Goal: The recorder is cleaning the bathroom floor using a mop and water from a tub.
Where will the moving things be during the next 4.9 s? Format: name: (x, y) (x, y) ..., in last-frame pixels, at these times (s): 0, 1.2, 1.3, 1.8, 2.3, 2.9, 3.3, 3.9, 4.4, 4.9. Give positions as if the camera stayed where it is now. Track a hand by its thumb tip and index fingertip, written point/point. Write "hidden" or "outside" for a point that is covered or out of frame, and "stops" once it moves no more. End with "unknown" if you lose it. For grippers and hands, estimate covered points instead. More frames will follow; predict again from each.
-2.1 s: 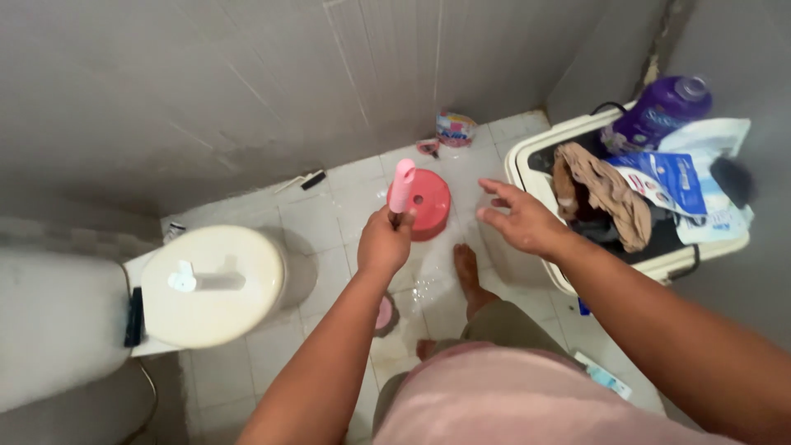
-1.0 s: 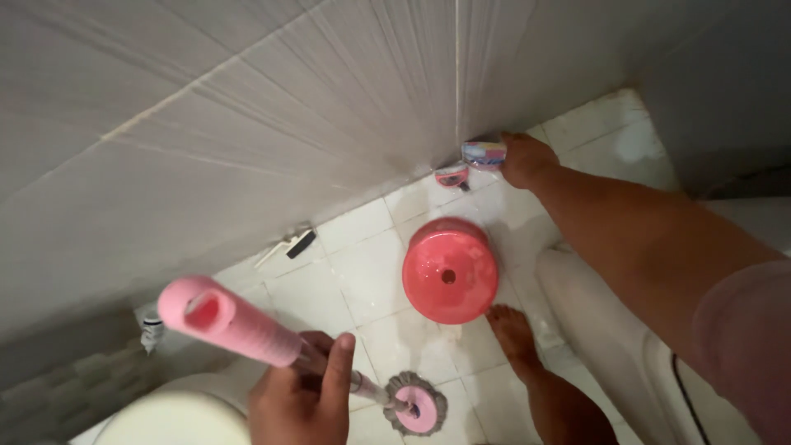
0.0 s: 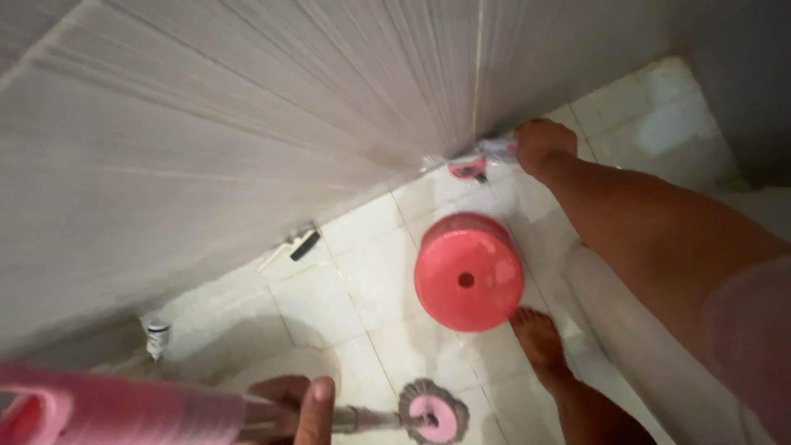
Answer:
pink-handled spin mop: (278, 418) outside outside outside outside outside outside outside outside outside
colorful floor cleaner refill pouch: (501, 150) outside outside outside outside outside outside outside outside outside
left hand: (315, 372)/(303, 396) outside outside outside outside outside outside outside outside outside
right hand: (521, 144)/(521, 146) outside outside outside outside outside outside outside outside outside

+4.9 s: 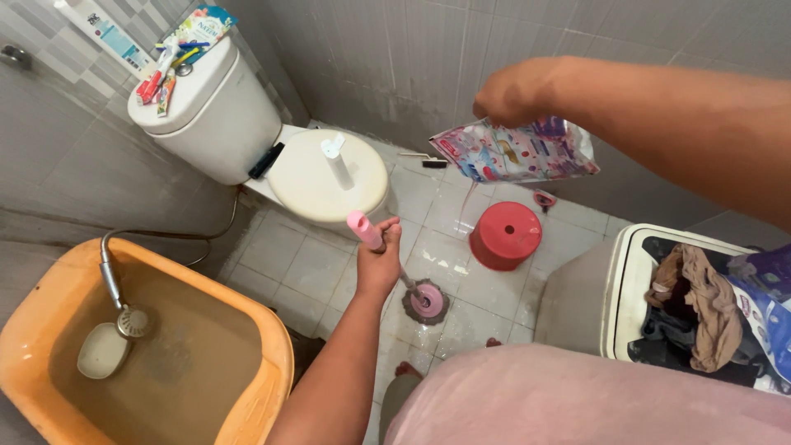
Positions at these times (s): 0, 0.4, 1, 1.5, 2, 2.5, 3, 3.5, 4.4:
pink-handled spin mop: (382, 248) (381, 248) (382, 252) (386, 229) (400, 215) (491, 228) (534, 240) (510, 236) (384, 260)
colorful floor cleaner refill pouch: (517, 151) (468, 133) (558, 154) (635, 171) (636, 303) (703, 427) outside outside (531, 206)
left hand: (398, 227)/(399, 223) (397, 226)/(398, 222) (398, 230)/(400, 227) (401, 207)/(404, 205) (415, 190)/(420, 188) (523, 217)/(523, 216) (567, 240)/(562, 240) (542, 233)/(539, 234) (407, 243)/(410, 244)
right hand: (500, 124)/(496, 126) (466, 107)/(461, 102) unknown

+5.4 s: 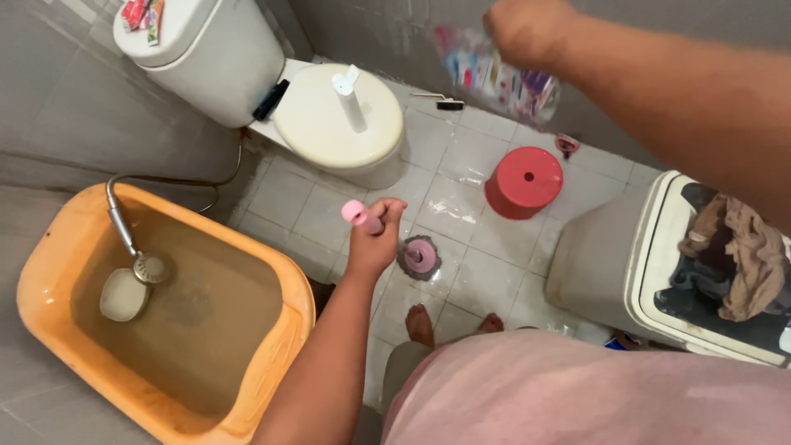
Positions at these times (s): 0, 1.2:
pink-handled spin mop: (379, 229) (291, 288)
colorful floor cleaner refill pouch: (499, 79) (156, 135)
left hand: (398, 205)/(401, 209) (293, 260)/(302, 259)
right hand: (512, 35)/(502, 29) (151, 125)/(151, 124)

